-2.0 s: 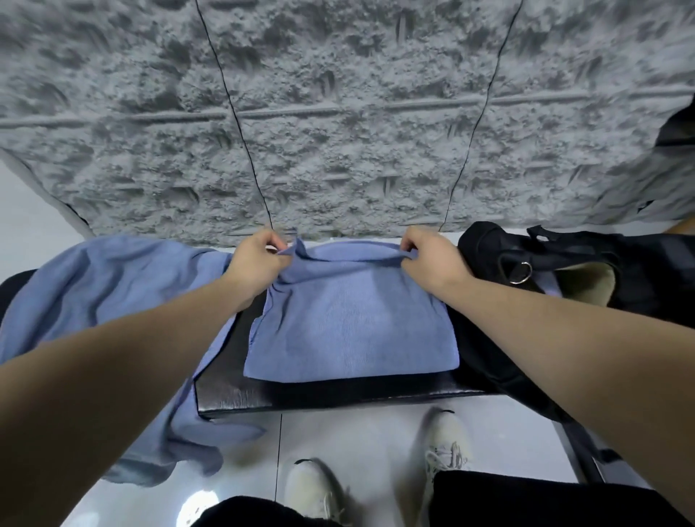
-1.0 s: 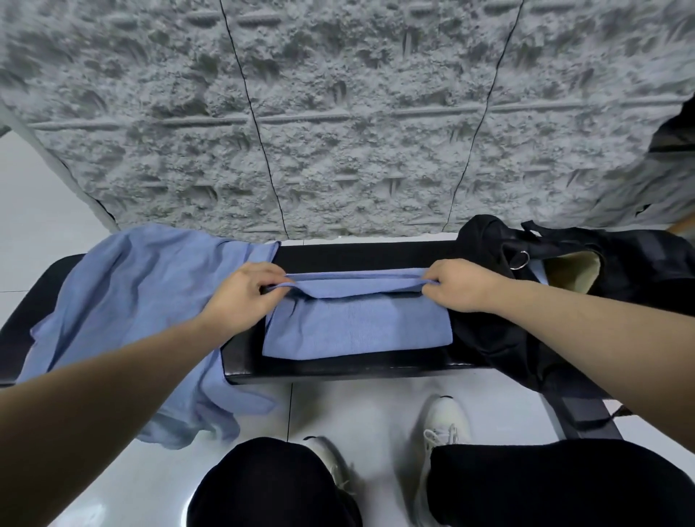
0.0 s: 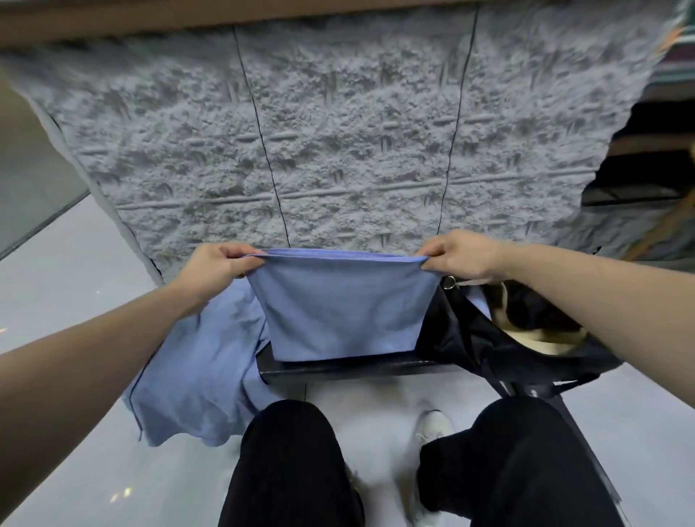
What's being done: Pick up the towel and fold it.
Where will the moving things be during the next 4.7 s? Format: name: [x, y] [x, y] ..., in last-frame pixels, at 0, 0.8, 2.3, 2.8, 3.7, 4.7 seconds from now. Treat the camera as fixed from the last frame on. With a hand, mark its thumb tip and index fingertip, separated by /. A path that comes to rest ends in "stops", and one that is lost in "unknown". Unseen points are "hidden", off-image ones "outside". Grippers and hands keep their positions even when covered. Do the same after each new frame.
small blue towel: [344, 304] [351, 325] [339, 256] [348, 333] stops
left hand: [260, 261]/[267, 257] [259, 263]/[258, 267] [262, 249]/[258, 248] [276, 325]/[273, 326] [290, 308]/[287, 311] [298, 310]/[301, 305]
right hand: [423, 267]/[413, 275] [457, 272]/[451, 283] [422, 236]/[409, 238] [436, 308]/[424, 311] [419, 304]/[409, 309] [402, 322]/[403, 320]

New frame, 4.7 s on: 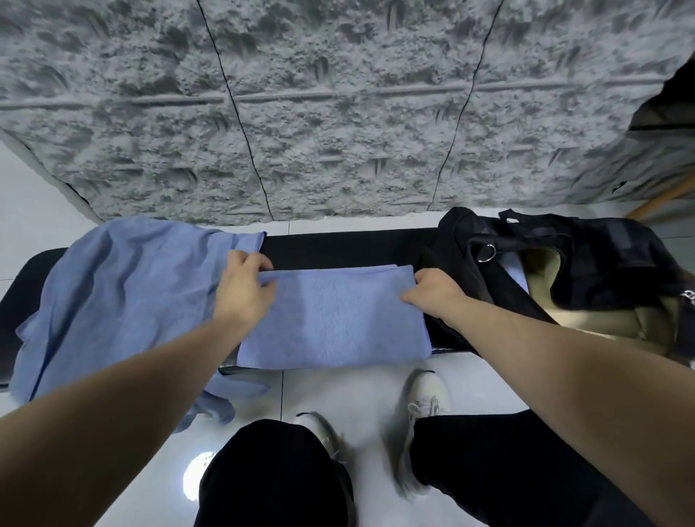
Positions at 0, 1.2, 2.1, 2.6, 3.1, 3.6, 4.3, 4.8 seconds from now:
left hand: [269, 279]/[272, 272] [365, 283]/[374, 291] [373, 279]/[379, 287] [382, 295]/[381, 276] [369, 279]/[381, 265] [313, 277]/[318, 265] [331, 348]/[319, 315] [279, 325]/[292, 317]
right hand: [410, 296]/[414, 296] [411, 289]/[411, 284] [404, 274]/[422, 270] [422, 264]/[426, 256] [410, 297]/[414, 269] [411, 276]/[399, 261] [381, 267]/[377, 260] [395, 272]/[401, 273]

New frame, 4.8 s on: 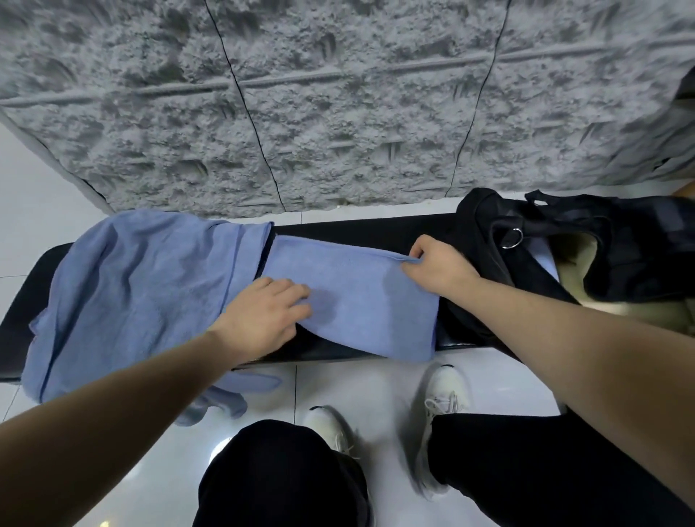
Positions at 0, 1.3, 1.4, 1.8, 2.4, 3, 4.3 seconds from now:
small blue towel: [353, 297] [362, 276] [363, 276] stops
left hand: [286, 319]/[300, 311] [317, 250]/[322, 239] [332, 270]/[340, 262] [366, 351]/[362, 323] [346, 337]/[357, 329] [344, 351]/[361, 344] [328, 338]/[348, 345]
right hand: [409, 262]/[416, 263] [401, 310]/[421, 298] [406, 310]/[423, 297] [386, 351]/[378, 332] [405, 336]/[390, 334] [402, 366]/[391, 349] [399, 339]/[395, 337]

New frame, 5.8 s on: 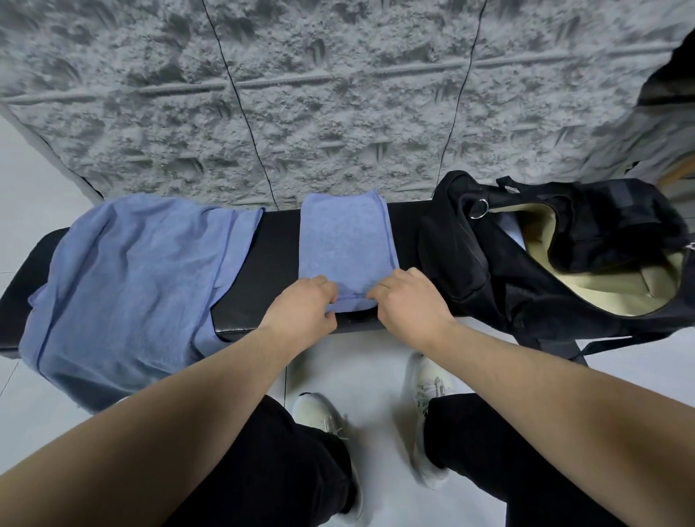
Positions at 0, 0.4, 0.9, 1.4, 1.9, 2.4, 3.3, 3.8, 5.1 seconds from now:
small blue towel: [346, 252] [350, 256] [349, 261] [349, 261] [351, 259] [351, 259] [351, 265] [352, 264] [356, 276]
left hand: [325, 307]/[330, 300] [332, 307]/[333, 303] [332, 309]/[331, 312] [328, 302]/[335, 298] [316, 299]/[331, 298] [328, 307]/[335, 294] [331, 304]/[340, 297] [330, 294]/[339, 287] [336, 311]/[339, 298]
right hand: [394, 312]/[381, 310] [390, 304]/[371, 295] [388, 312]/[374, 307] [394, 299]/[376, 300] [400, 331]/[393, 318] [390, 306]/[378, 295] [387, 296]/[376, 292] [390, 308]/[381, 303] [381, 309]/[367, 295]

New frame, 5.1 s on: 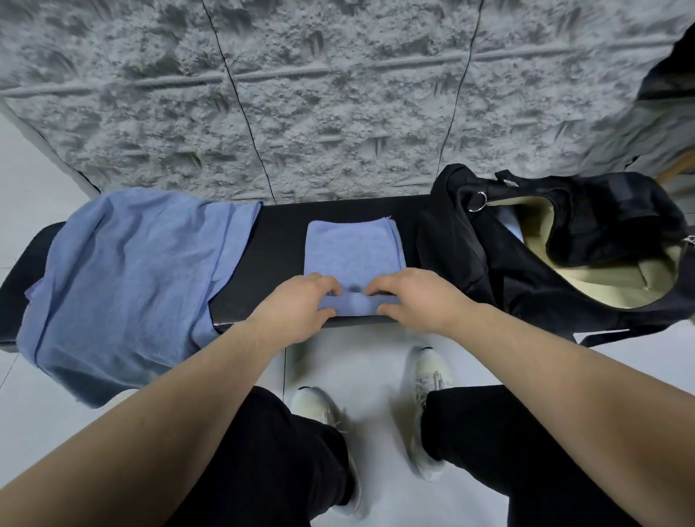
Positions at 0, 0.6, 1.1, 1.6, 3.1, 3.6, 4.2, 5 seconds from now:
small blue towel: [354, 269] [354, 267] [354, 265] [352, 264] [355, 277] [353, 275] [360, 291] [358, 289]
left hand: [334, 304]/[337, 291] [331, 289]/[342, 279] [328, 283]/[334, 289] [338, 296]/[340, 277] [337, 299]/[335, 305] [339, 297]/[347, 283] [339, 309]/[336, 316] [342, 305]/[343, 296]
right hand: [379, 302]/[365, 288] [379, 286]/[360, 271] [374, 312]/[373, 291] [375, 294]/[358, 271] [375, 297]/[363, 292] [369, 303]/[358, 278] [365, 313]/[369, 310] [370, 304]/[367, 299]

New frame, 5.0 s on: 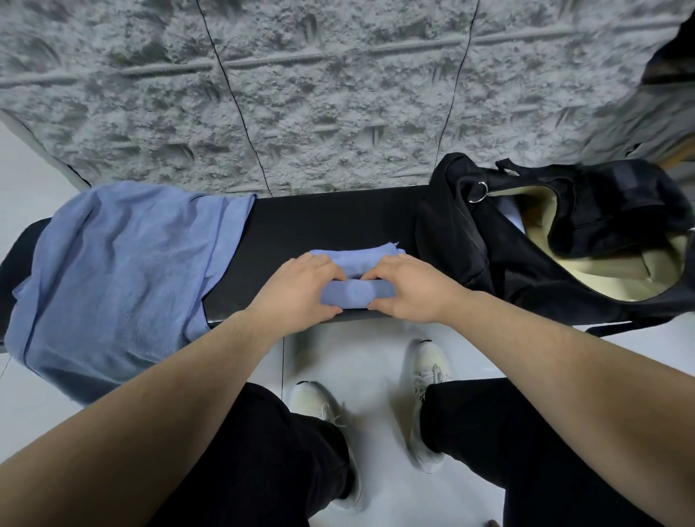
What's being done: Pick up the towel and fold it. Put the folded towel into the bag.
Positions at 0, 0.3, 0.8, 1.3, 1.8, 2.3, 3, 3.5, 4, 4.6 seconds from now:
small blue towel: [356, 284] [361, 291] [357, 288] [363, 293] [364, 286] [362, 283] [362, 268] [353, 241] [404, 218] [562, 198]
left hand: [340, 300]/[340, 291] [342, 303]/[351, 295] [341, 294]/[346, 275] [344, 301]/[360, 280] [342, 289]/[355, 272] [341, 298]/[351, 268] [339, 279]/[344, 249] [356, 231]/[343, 208] [410, 200]/[376, 188] [576, 151]/[541, 174]
right hand: [368, 299]/[366, 293] [370, 303]/[363, 292] [372, 303]/[358, 278] [372, 302]/[366, 280] [374, 305]/[360, 270] [375, 289]/[363, 264] [374, 289]/[369, 246] [356, 268]/[370, 242] [404, 256]/[418, 220] [562, 163]/[564, 126]

